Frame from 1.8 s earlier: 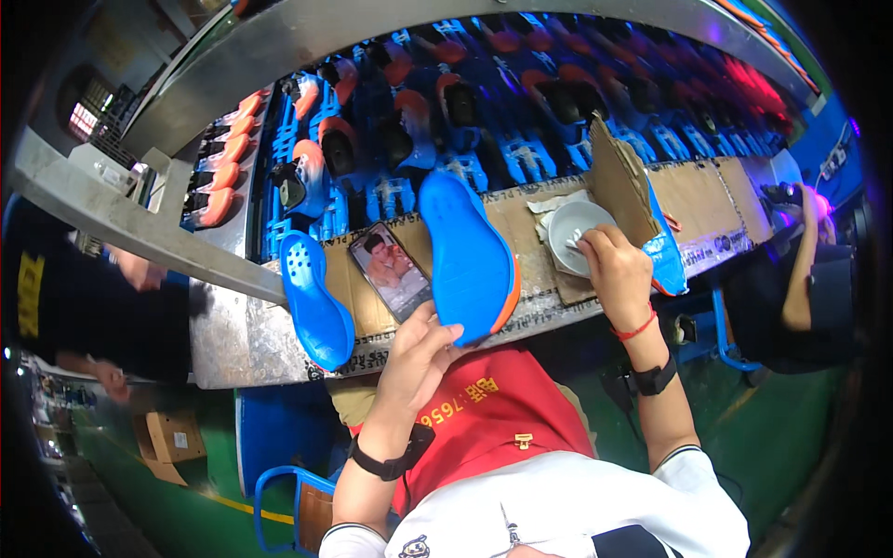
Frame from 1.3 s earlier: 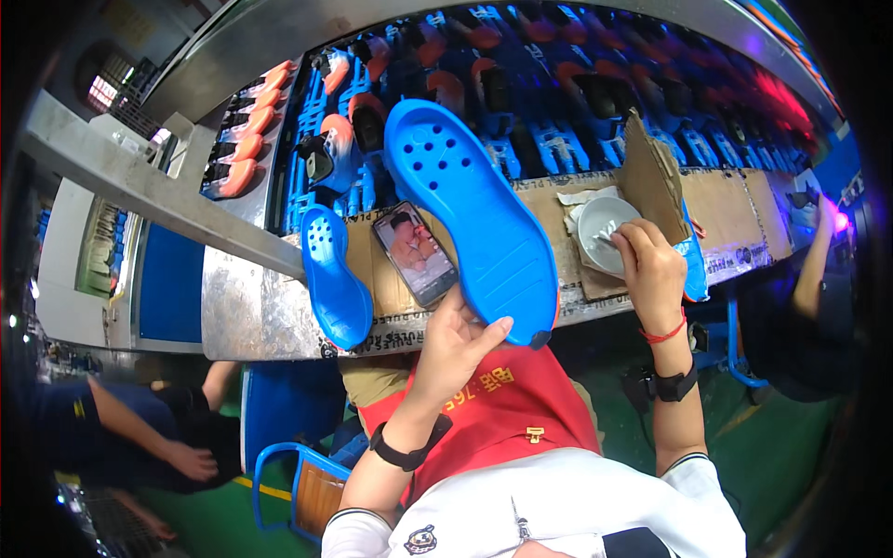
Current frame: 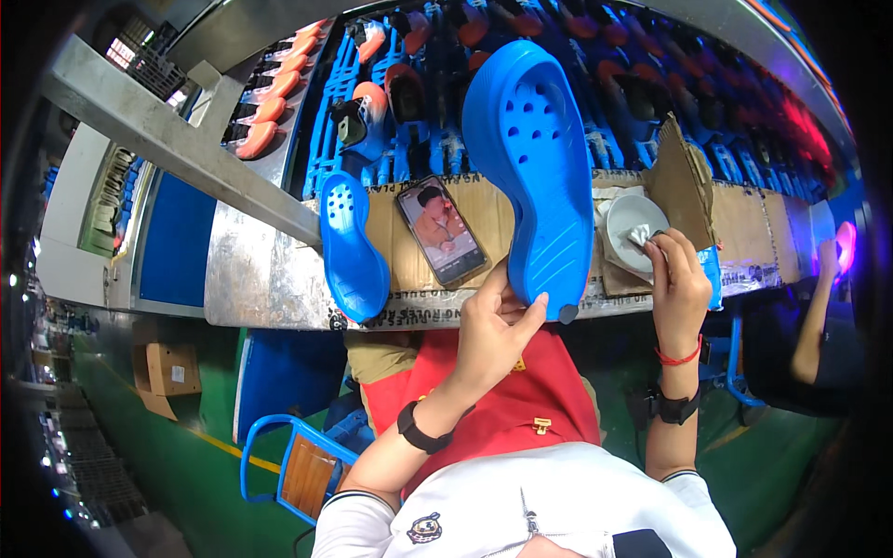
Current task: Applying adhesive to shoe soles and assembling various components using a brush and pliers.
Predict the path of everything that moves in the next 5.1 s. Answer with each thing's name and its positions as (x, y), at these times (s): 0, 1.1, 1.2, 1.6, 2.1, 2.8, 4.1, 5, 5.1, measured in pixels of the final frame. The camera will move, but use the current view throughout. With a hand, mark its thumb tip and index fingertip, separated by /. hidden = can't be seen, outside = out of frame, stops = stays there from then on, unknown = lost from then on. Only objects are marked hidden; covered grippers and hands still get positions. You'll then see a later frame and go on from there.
blue shoe sole: (537, 179) (526, 177) (526, 176) (527, 179) (523, 175) (532, 169) (522, 179) outside outside
metal clip brush with white pad: (643, 237) (642, 244) (642, 244) (644, 237) (630, 266) (569, 303) (589, 292) (621, 292) (612, 289)
left hand: (542, 299)/(528, 262) (536, 294)/(516, 249) (537, 293)/(517, 250) (535, 296)/(515, 250) (534, 296)/(518, 260) (531, 299)/(515, 265) (527, 299)/(504, 261) (419, 53)/(407, 22) (353, 201)/(321, 166)
right hand: (652, 246)/(659, 240) (654, 259)/(663, 253) (654, 258)/(663, 252) (655, 250)/(662, 244) (645, 279)/(653, 272) (583, 319)/(592, 309) (601, 309)/(610, 303) (631, 307)/(640, 303) (624, 305)/(633, 301)

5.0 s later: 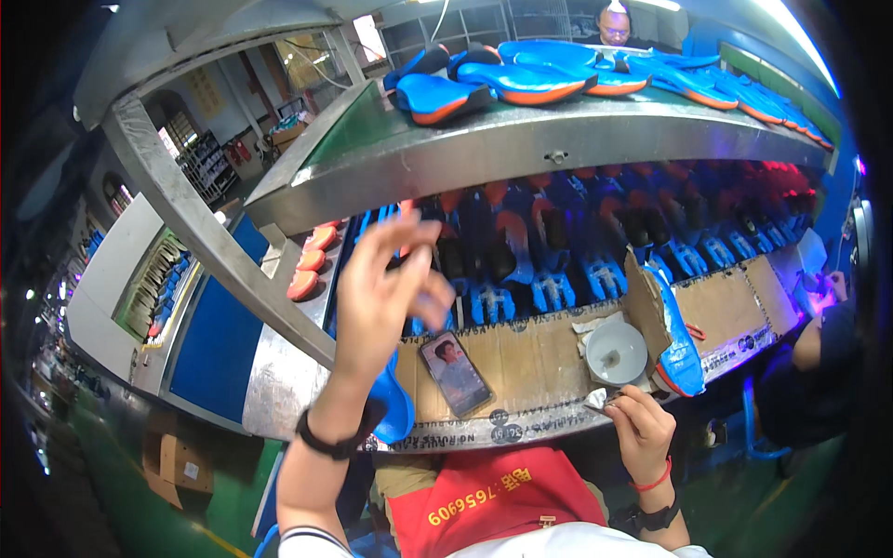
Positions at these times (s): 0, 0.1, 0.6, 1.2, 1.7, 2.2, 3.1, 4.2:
blue shoe sole: (392, 405) (392, 405) (366, 375) (451, 333) (467, 326) (479, 327) (372, 112) hidden
metal clip brush with white pad: (601, 399) (594, 398) (579, 405) (530, 424) (527, 426) (545, 417) (600, 402) (690, 334)
left hand: (425, 255)/(417, 225) (385, 352)/(361, 324) (350, 419)/(357, 408) (487, 430)/(467, 403) (492, 429)/(471, 402) (498, 428)/(481, 407) (388, 145)/(400, 138) (474, 481)/(476, 456)
right hand: (612, 408)/(619, 403) (606, 408)/(613, 403) (593, 413)/(599, 407) (546, 435)/(551, 425) (543, 434)/(548, 425) (559, 429)/(566, 421) (614, 411)/(619, 407) (698, 338)/(704, 337)

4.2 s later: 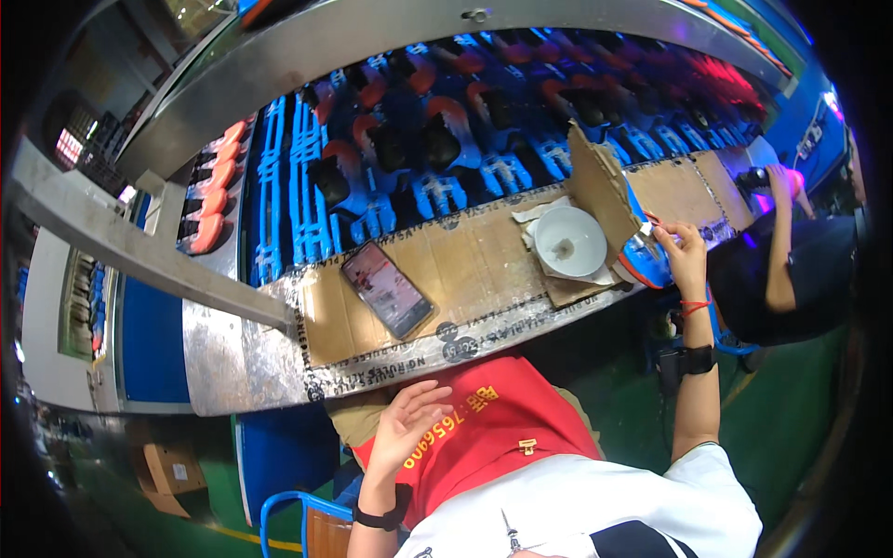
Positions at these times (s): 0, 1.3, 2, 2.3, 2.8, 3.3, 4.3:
left hand: (437, 413)/(433, 383) (453, 417)/(448, 391) (449, 421)/(444, 396) (455, 418)/(451, 392) unknown
right hand: (658, 233)/(662, 231) (660, 228)/(665, 227) (640, 236)/(648, 237) (641, 242)/(649, 242) (648, 234)/(654, 234) (638, 242)/(645, 243) (647, 224)/(651, 223)

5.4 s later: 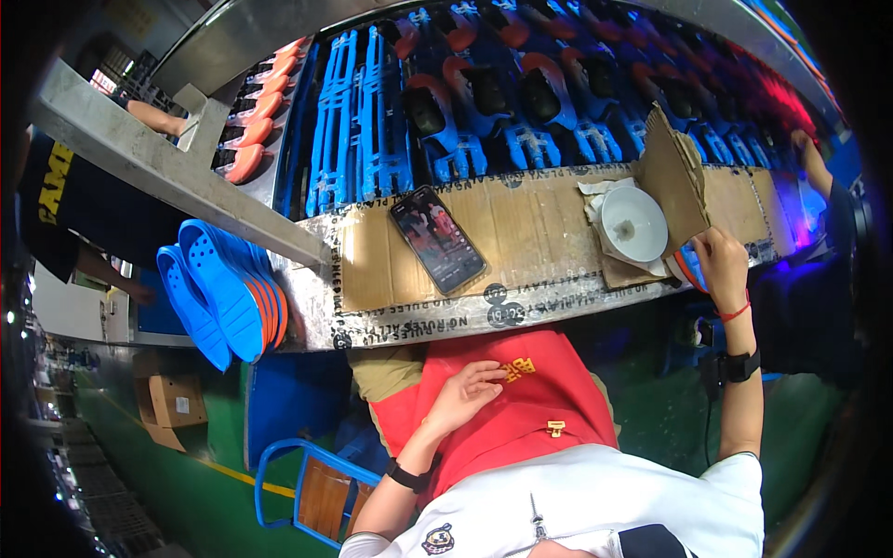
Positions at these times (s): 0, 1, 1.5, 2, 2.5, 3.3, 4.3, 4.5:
metal clip brush with white pad: hidden (701, 217) (698, 222) (691, 235) (682, 244) (706, 267) (638, 297) (616, 306)
left hand: (496, 389)/(496, 364) (488, 395)/(490, 369) (489, 396)/(489, 372) (489, 395)/(489, 372) (490, 397)/(490, 373) (490, 395)/(492, 371) (574, 354)/(574, 334) (614, 335)/(614, 288)
right hand: (699, 240)/(705, 243) (711, 228)/(712, 229) (706, 231)/(706, 232) (693, 250)/(698, 255) (679, 261)/(685, 267) (720, 265)/(717, 268) (656, 308)/(657, 302) (638, 327)/(630, 308)

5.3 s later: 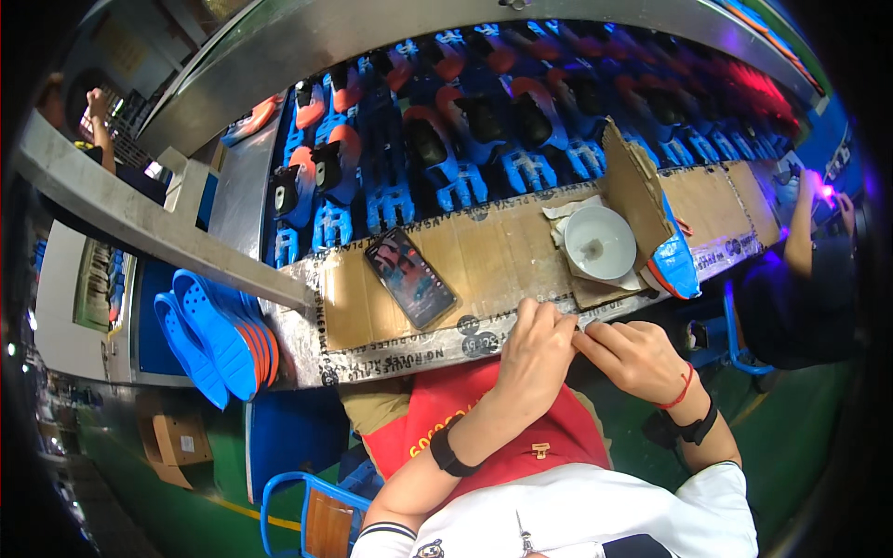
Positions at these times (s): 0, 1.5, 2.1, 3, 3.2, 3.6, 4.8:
metal clip brush with white pad: (576, 328) (515, 306) (532, 311) (541, 309) (538, 302) (538, 303) (532, 293)
red-handled pliers: (684, 227) (702, 298) (596, 330) (598, 305) (599, 314) stops
left hand: (567, 348)/(573, 319) (515, 316)/(510, 300) (525, 323)/(517, 304) (537, 318)/(530, 302) (533, 307)/(526, 294) (534, 309)/(528, 294) (528, 305)/(515, 284)
right hand: (600, 355)/(589, 338) (709, 287)/(706, 270) (595, 340)/(598, 337) (599, 314)/(593, 320) (596, 319)/(591, 324) stops

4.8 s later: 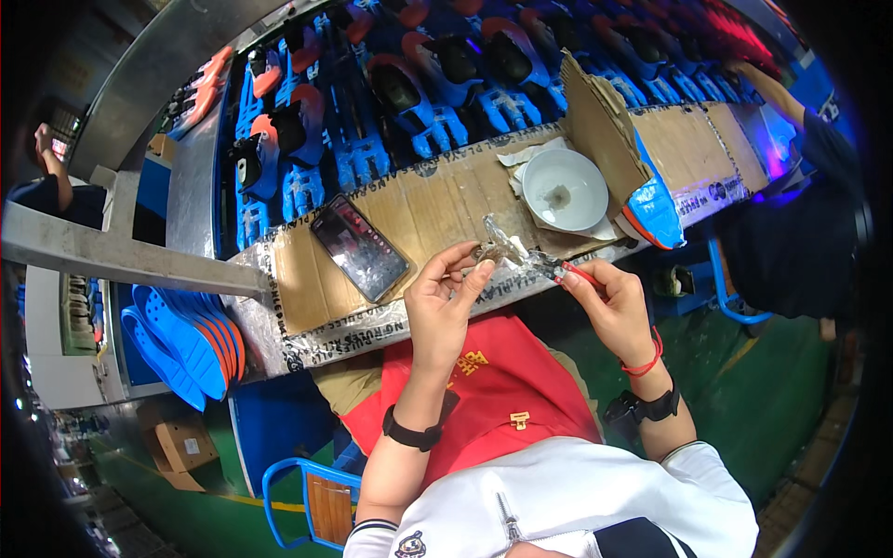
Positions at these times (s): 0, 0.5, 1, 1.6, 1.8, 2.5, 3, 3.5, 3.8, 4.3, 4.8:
left hand: (488, 266)/(474, 242) (490, 266)/(476, 244) (489, 263)/(476, 242) (483, 266)/(465, 242) (480, 267)/(464, 242) (501, 271)/(489, 250) (504, 272)/(491, 251) (484, 274)/(473, 253) (488, 275)/(474, 253) (493, 277)/(468, 250) (491, 277)/(467, 250)

